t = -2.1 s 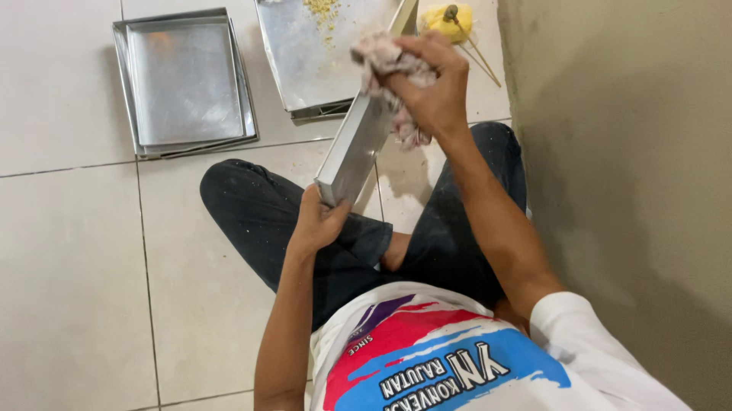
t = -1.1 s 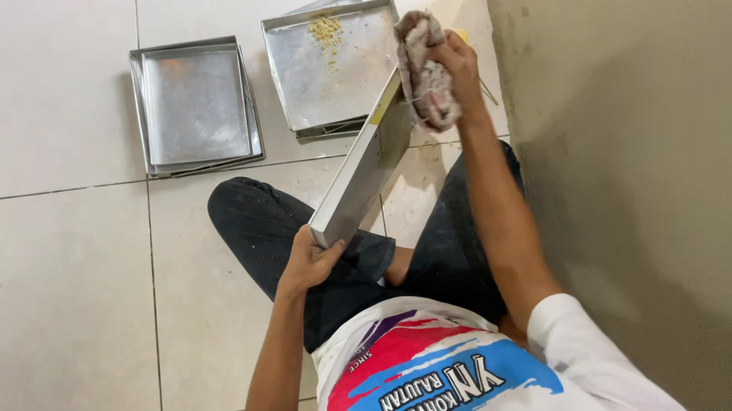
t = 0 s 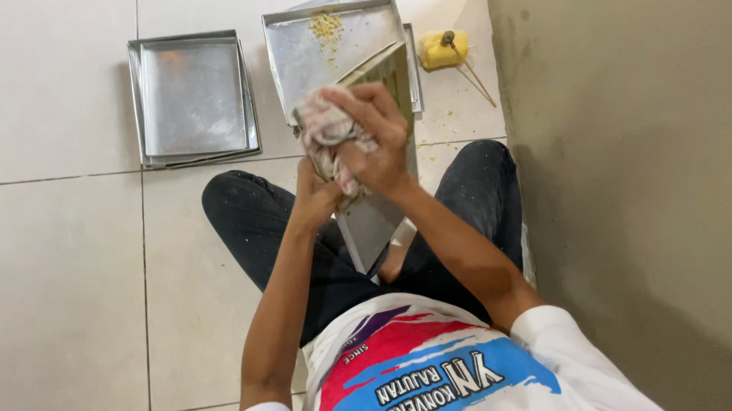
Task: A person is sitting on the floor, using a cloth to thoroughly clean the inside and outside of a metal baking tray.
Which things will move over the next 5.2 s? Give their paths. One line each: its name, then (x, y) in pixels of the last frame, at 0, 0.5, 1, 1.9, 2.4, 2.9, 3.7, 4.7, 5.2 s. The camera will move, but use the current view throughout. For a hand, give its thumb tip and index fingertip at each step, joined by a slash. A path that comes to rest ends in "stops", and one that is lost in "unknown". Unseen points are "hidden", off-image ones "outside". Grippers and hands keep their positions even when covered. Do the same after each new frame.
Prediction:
metal baking tray with gold-printed underside: (366, 160) (340, 151) (343, 158) (362, 170) (339, 159) (324, 154) (289, 133) (294, 150) (325, 145)
white and pink cloth: (332, 135) (317, 147) (323, 144) (347, 97) (323, 146) (296, 192) (382, 112) (402, 140) (358, 142)
left hand: (360, 172)/(357, 150) (335, 183)/(331, 147) (343, 185)/(337, 164) (350, 198)/(334, 155) (294, 197)/(282, 168) (276, 197)/(264, 169) (213, 186)/(219, 148) (214, 201)/(233, 163) (282, 183)/(277, 155)
right hand: (345, 129)/(334, 93) (328, 145)/(319, 112) (333, 135)/(330, 97) (352, 80)/(350, 55) (328, 137)/(323, 113) (295, 188)/(288, 163) (381, 102)/(387, 84) (386, 138)/(396, 99) (349, 133)/(356, 115)

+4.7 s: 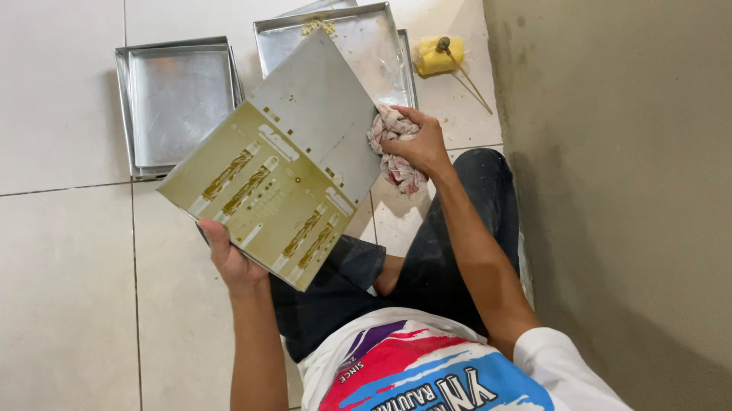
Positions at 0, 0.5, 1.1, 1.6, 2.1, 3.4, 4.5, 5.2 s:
metal baking tray with gold-printed underside: (284, 162) (315, 157) (353, 128) (323, 143) (315, 141) (362, 152) (339, 152) (349, 148)
white and pink cloth: (395, 148) (349, 153) (340, 170) (357, 185) (369, 166) (303, 198) (374, 218) (342, 141)
left hand: (201, 219)/(219, 178) (271, 198)/(266, 169) (344, 193)/(328, 175) (331, 204)/(348, 174) (341, 207)/(343, 222) (297, 197)/(293, 190) (287, 192)/(283, 169) (291, 189)/(308, 172)
right hand: (378, 147)/(387, 107) (340, 145)/(346, 126) (326, 179)/(331, 153) (342, 172)/(344, 148) (358, 154)/(362, 127) (304, 199)/(292, 161) (341, 178)/(356, 179) (321, 146)/(341, 109)

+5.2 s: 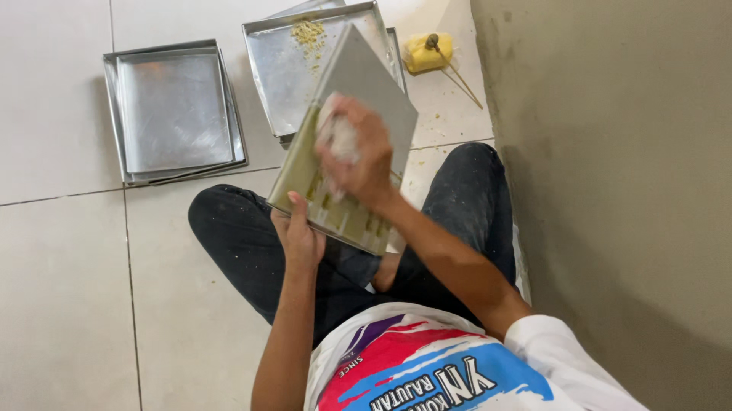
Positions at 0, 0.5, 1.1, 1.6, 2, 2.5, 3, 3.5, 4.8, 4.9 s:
metal baking tray with gold-printed underside: (345, 146) (349, 152) (327, 158) (351, 179) (373, 185) (352, 181) (323, 174) (333, 177) (316, 160) (319, 142)
white and pink cloth: (339, 139) (358, 108) (364, 139) (383, 103) (401, 103) (388, 99) (367, 138) (369, 129) (331, 125) (290, 170)
left hand: (290, 188)/(305, 171) (289, 194)/(301, 174) (270, 215)/(283, 185) (304, 236)/(301, 208) (296, 314)/(354, 193) (343, 195)/(335, 176) (288, 184)/(291, 179) (320, 201)/(315, 186) (286, 198)/(294, 183) (275, 188)/(286, 169)
right hand: (318, 144)/(337, 108) (338, 103)/(359, 79) (348, 131)/(364, 115) (363, 86)/(384, 50) (370, 116)/(386, 66) (370, 68)/(387, 53) (357, 110)/(366, 98) (364, 92)/(372, 77) (328, 86)/(333, 76) (270, 156)/(277, 134)

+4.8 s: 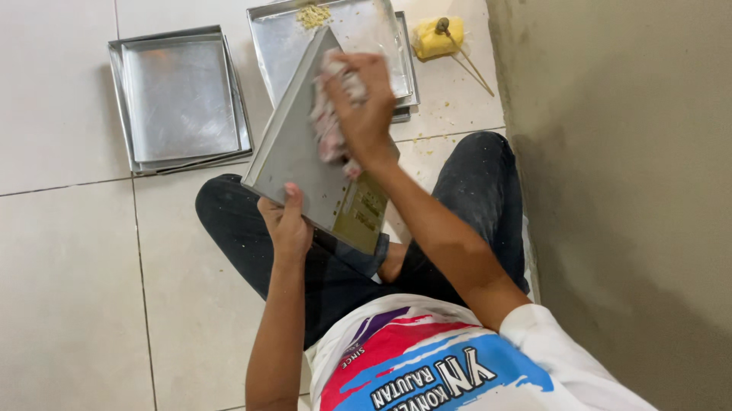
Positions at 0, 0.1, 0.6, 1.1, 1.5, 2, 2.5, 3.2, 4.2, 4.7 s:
metal baking tray with gold-printed underside: (320, 148) (323, 130) (358, 162) (333, 153) (317, 127) (308, 123) (355, 158) (359, 108) (368, 172) (361, 145)
white and pink cloth: (335, 112) (294, 158) (362, 95) (395, 73) (301, 194) (306, 221) (352, 154) (344, 168) (345, 156) (325, 138)
left hand: (290, 186)/(298, 171) (279, 176)/(290, 157) (286, 259)/(329, 179) (295, 220)/(282, 185) (251, 177)/(266, 152) (249, 170)/(259, 143) (352, 202)/(333, 195) (327, 204)/(334, 184) (362, 183)/(348, 148) (362, 172)/(357, 157)
right hand: (332, 70)/(338, 60) (273, 144)/(280, 121) (320, 70)/(337, 46) (378, 28)/(409, 13) (281, 180)/(284, 167) (285, 216)/(287, 204) (326, 122)/(333, 103) (320, 146)/(327, 128) (329, 124)/(324, 99) (294, 165)/(298, 120)

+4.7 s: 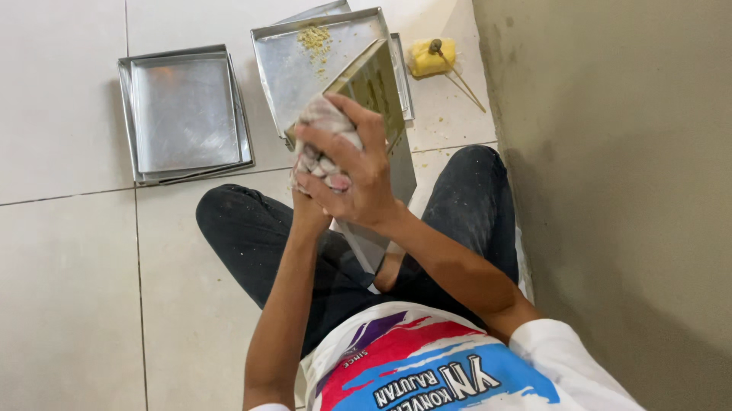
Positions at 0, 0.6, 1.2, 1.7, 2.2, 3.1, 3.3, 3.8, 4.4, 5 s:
metal baking tray with gold-printed underside: (360, 154) (339, 179) (328, 173) (364, 206) (342, 182) (307, 152) (310, 157) (344, 180) (345, 191) (358, 148)
white and pink cloth: (326, 146) (346, 124) (365, 107) (341, 151) (378, 120) (345, 181) (400, 140) (400, 121) (409, 124) (356, 255)
left hand: (361, 180)/(357, 166) (333, 208)/(328, 197) (321, 222)/(312, 208) (317, 248)/(350, 182) (313, 202)/(317, 172) (249, 182)/(261, 162) (250, 194)/(257, 166) (292, 205)/(301, 182) (285, 219)/(304, 193) (294, 137)/(275, 104)
right hand: (296, 172)/(301, 129) (336, 111)/(336, 95) (357, 70)/(372, 76) (316, 148)/(335, 139) (373, 81)/(384, 79) (335, 171)/(345, 169) (397, 113)/(410, 117) (400, 87)/(412, 92) (399, 87)/(413, 71) (332, 263)/(326, 260)

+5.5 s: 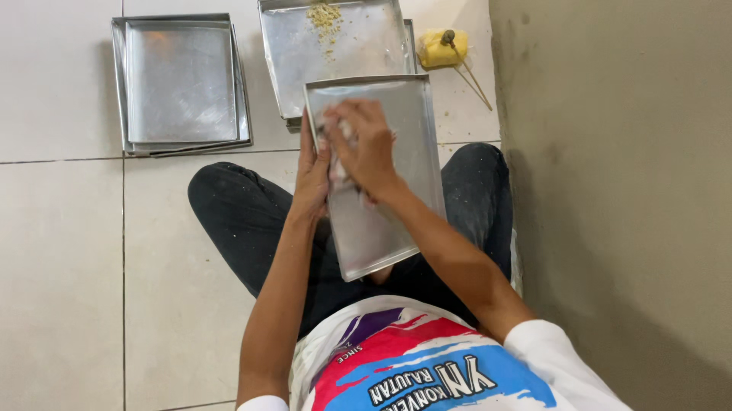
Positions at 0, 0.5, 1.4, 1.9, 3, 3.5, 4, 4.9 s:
metal baking tray with gold-printed underside: (375, 177) (380, 187) (385, 196) (387, 182) (394, 176) (378, 196) (372, 189) (370, 187)
white and pink cloth: (345, 148) (345, 147) (359, 153) (357, 171) (404, 117) (335, 158) (345, 157) (389, 115)
left hand: (321, 138)/(304, 109) (325, 155)/(309, 123) (345, 168)/(321, 128) (325, 154)/(321, 133) (350, 223)/(350, 144) (329, 193)/(306, 115) (340, 201)/(314, 109) (279, 188)/(315, 139)
right hand: (330, 123)/(328, 114) (323, 130)/(339, 119) (354, 132)/(366, 137) (335, 160)/(350, 164) (406, 66)/(435, 60) (325, 131)/(352, 128) (347, 138)/(370, 137) (379, 75)/(398, 50)

